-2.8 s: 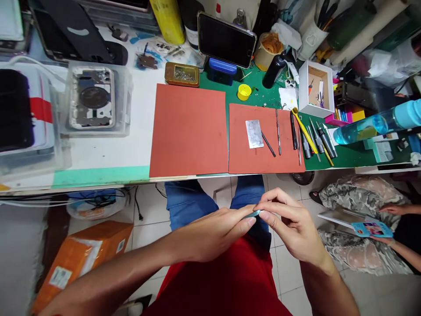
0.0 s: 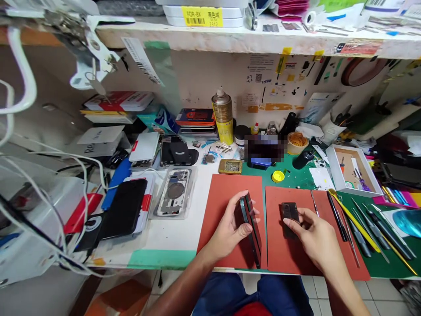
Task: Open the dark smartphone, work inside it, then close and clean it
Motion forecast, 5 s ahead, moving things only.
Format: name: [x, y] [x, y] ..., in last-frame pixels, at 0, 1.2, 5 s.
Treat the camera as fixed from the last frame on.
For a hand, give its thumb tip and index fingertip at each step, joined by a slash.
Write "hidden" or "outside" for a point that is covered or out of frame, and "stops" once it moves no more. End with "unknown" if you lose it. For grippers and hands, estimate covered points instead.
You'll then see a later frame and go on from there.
dark smartphone with light blue back: [251, 228] [250, 225] [251, 269]
glossy black pry card: [290, 219] [275, 210] [316, 217]
left hand: [251, 226]/[247, 194] [251, 226]/[248, 194] [232, 222]/[254, 204]
right hand: [286, 217]/[291, 216] [256, 211]/[256, 211] unknown

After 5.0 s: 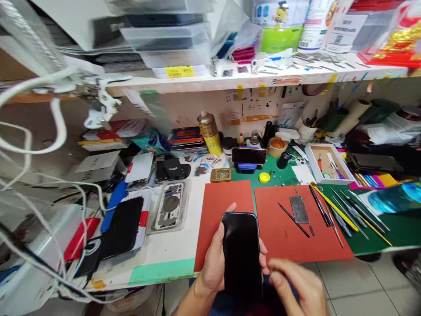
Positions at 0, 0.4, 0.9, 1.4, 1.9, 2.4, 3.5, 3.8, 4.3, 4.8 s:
dark smartphone with light blue back: [242, 261] [263, 275] [270, 263] [280, 268] [284, 266] [289, 270] [285, 270] [291, 278] [295, 282] [307, 286]
left hand: [222, 221]/[242, 204] [245, 245]/[254, 225] [263, 268]/[260, 226] [272, 272]/[266, 230] [276, 271]/[270, 227] [286, 277]/[275, 228] [266, 251]/[277, 226] [271, 262]/[288, 248] [287, 273]/[297, 257] [300, 261]/[296, 228]

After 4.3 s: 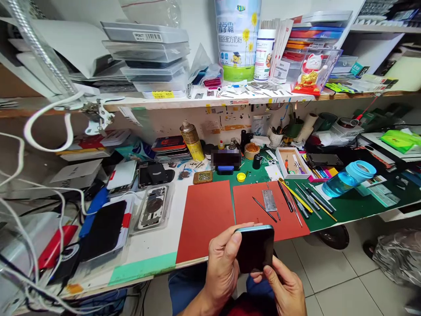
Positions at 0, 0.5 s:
dark smartphone with light blue back: [255, 248] [264, 252]
left hand: [240, 231]/[253, 226] [253, 227]/[259, 210]
right hand: [264, 265]/[257, 255] [274, 268]/[259, 268]

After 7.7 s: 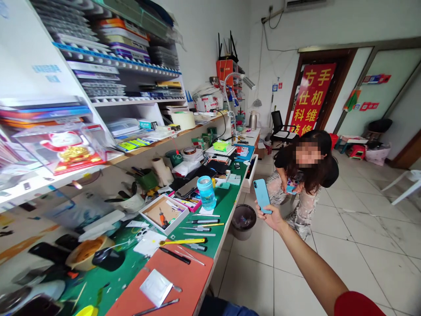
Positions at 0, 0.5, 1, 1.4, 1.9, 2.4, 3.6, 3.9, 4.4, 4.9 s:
dark smartphone with light blue back: [262, 197] [245, 218] [208, 283] outside outside outside outside outside outside outside
right hand: [262, 202]/[256, 199] [241, 236]/[239, 228] outside/[211, 281] outside/[199, 308] outside outside outside outside outside outside

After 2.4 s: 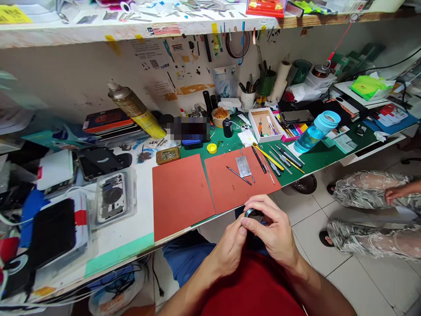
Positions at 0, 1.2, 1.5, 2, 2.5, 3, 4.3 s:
dark smartphone with light blue back: [253, 219] [248, 229] [248, 228] [249, 236] [253, 230] [255, 231] [239, 232]
left hand: [245, 225]/[261, 217] [246, 234]/[259, 221] [242, 228]/[260, 224] [243, 225]/[265, 229] [246, 229]/[257, 217] [249, 231]/[255, 214] [234, 200]/[258, 207]
right hand: [242, 218]/[242, 214] [249, 219]/[242, 222] [256, 214]/[242, 214] [255, 213]/[247, 214] [255, 209]/[252, 213] [254, 210]/[254, 214] [244, 204]/[244, 197]

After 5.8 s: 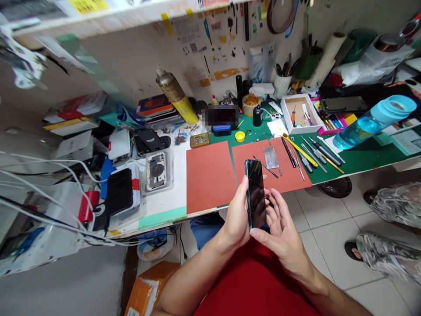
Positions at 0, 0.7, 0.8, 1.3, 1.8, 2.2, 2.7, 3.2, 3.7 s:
dark smartphone with light blue back: [255, 195] [253, 198] [253, 198] [243, 203] [243, 205] [243, 206] [253, 216] [256, 215] [242, 190]
left hand: [244, 176]/[266, 177] [244, 185]/[266, 179] [241, 184]/[265, 178] [225, 177]/[261, 184] [226, 180]/[258, 189] [226, 179]/[260, 191] [236, 200]/[255, 200] [239, 199]/[258, 188] [205, 171]/[220, 173]
right hand: [252, 229]/[271, 189] [248, 233]/[262, 194] [247, 232]/[259, 196] [257, 241]/[245, 234] [255, 247]/[242, 233] [262, 244]/[247, 236] [274, 193]/[265, 190] [279, 190]/[269, 191] [265, 180]/[260, 184]

